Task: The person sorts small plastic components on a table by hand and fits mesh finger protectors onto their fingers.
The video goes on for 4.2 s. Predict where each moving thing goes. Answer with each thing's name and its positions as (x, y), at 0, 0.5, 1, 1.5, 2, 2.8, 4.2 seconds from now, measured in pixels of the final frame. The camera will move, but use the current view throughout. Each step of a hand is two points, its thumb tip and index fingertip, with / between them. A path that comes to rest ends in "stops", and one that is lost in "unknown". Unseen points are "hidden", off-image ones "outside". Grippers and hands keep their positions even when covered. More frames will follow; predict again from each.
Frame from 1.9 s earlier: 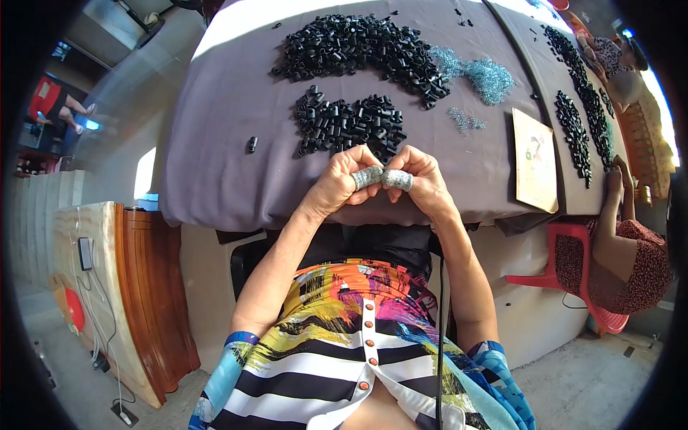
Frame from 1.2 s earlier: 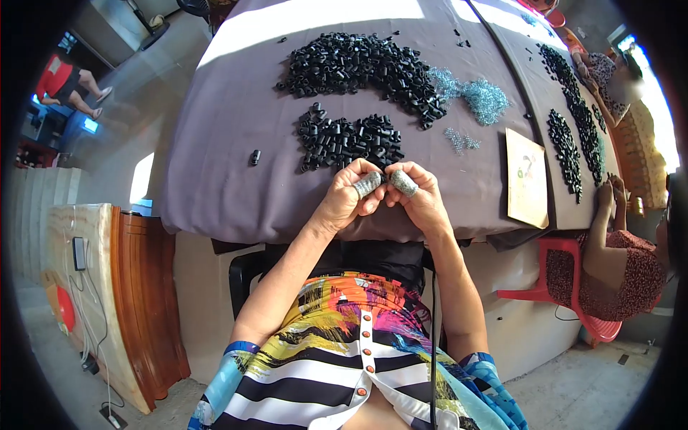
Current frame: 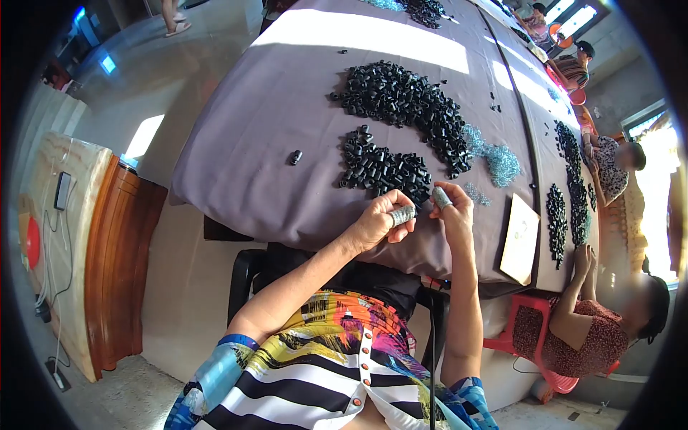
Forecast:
left hand: (410, 209)/(411, 209) (410, 209)/(410, 208) (411, 209)/(410, 209) (410, 209)/(409, 208) (408, 208)/(411, 205) (411, 210)/(417, 206) (415, 222)/(418, 221)
right hand: (440, 197)/(435, 185) (440, 188)/(438, 179) (444, 184)/(445, 177) (428, 142)/(430, 136) (444, 155)/(440, 155) (434, 217)/(429, 211) (421, 227)/(425, 228)

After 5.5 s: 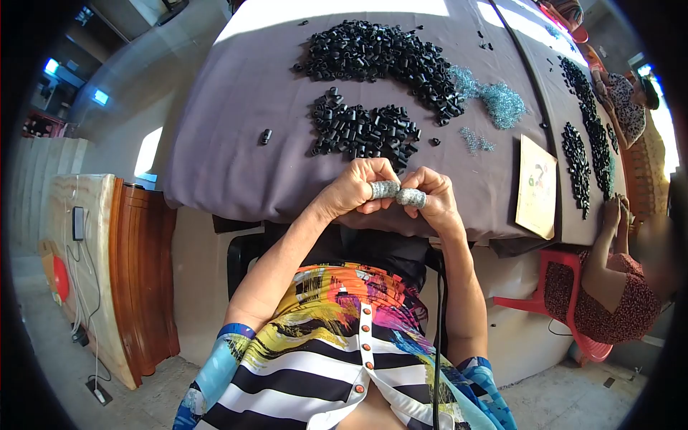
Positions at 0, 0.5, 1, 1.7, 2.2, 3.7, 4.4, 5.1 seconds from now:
left hand: (392, 188)/(393, 187) (393, 179)/(394, 183) (392, 171)/(399, 172) (391, 174)/(396, 170) (388, 173)/(394, 168) (390, 172)/(397, 163) (384, 161)/(393, 158) (391, 168)/(395, 165)
right hand: (401, 192)/(407, 192) (400, 188)/(407, 188) (403, 185)/(410, 185) (402, 183)/(408, 182) (400, 179)/(406, 180) (405, 183)/(408, 175) (408, 178)/(406, 167) (407, 177)/(405, 171)

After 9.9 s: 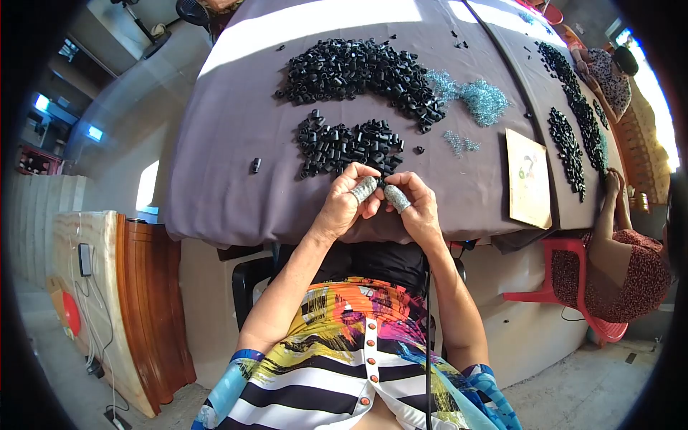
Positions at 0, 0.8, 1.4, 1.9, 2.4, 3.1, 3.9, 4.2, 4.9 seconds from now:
left hand: (370, 180)/(376, 174) (373, 181)/(380, 175) (376, 186)/(381, 180) (377, 187)/(380, 185) (376, 185)/(380, 183) (380, 188)/(383, 186) (373, 183)/(378, 182) (377, 187)/(380, 185) (381, 195)/(382, 194)
right hand: (390, 191)/(389, 184) (392, 189)/(391, 186) (390, 191)/(393, 189) (389, 192)/(391, 192) (391, 190)/(390, 191) (391, 193)/(392, 193) (391, 189)/(390, 190) (389, 191)/(390, 192) (390, 196)/(395, 197)

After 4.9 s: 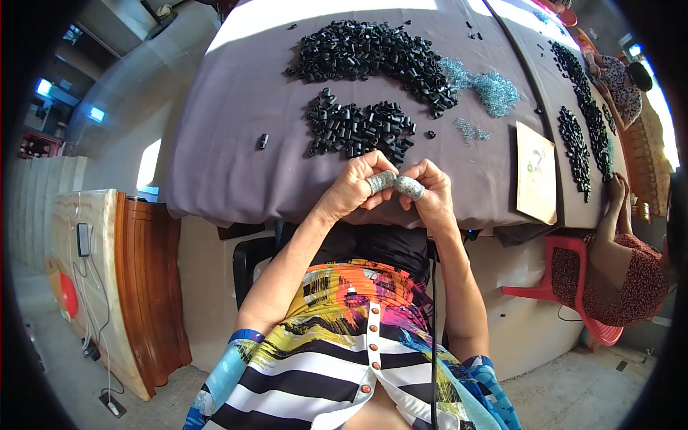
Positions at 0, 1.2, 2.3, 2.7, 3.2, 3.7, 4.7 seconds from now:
left hand: (392, 177)/(394, 175) (386, 183)/(392, 182) (382, 155)/(394, 166) (387, 162)/(392, 164) (394, 175)/(394, 167) (348, 155)/(347, 148) (375, 157)/(377, 151)
right hand: (401, 178)/(406, 180) (394, 190)/(404, 189) (391, 186)/(402, 166) (397, 180)/(411, 166) (387, 194)/(394, 170) (390, 185)/(391, 169) (406, 177)/(407, 166)

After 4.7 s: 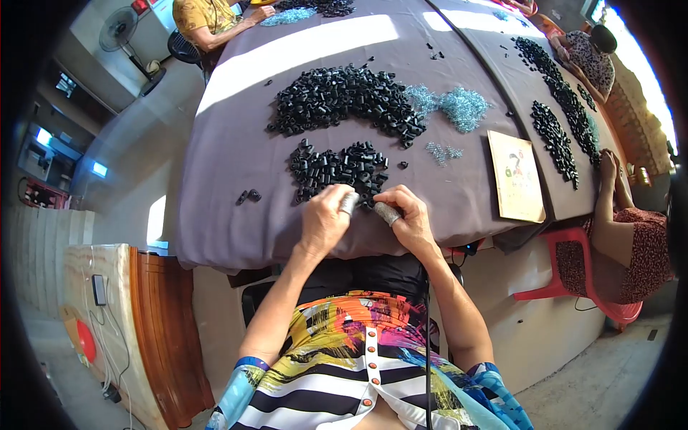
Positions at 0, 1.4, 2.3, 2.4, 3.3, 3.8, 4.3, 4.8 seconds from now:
left hand: (350, 196)/(350, 191) (381, 214)/(384, 208) (392, 212)/(396, 201) (403, 199)/(408, 188) (416, 182)/(423, 177) (414, 180)/(414, 173) (413, 170)/(408, 173) (415, 165)/(407, 173)
right hand: (381, 210)/(379, 199) (441, 176)/(440, 166) (436, 185)/(430, 171) stops

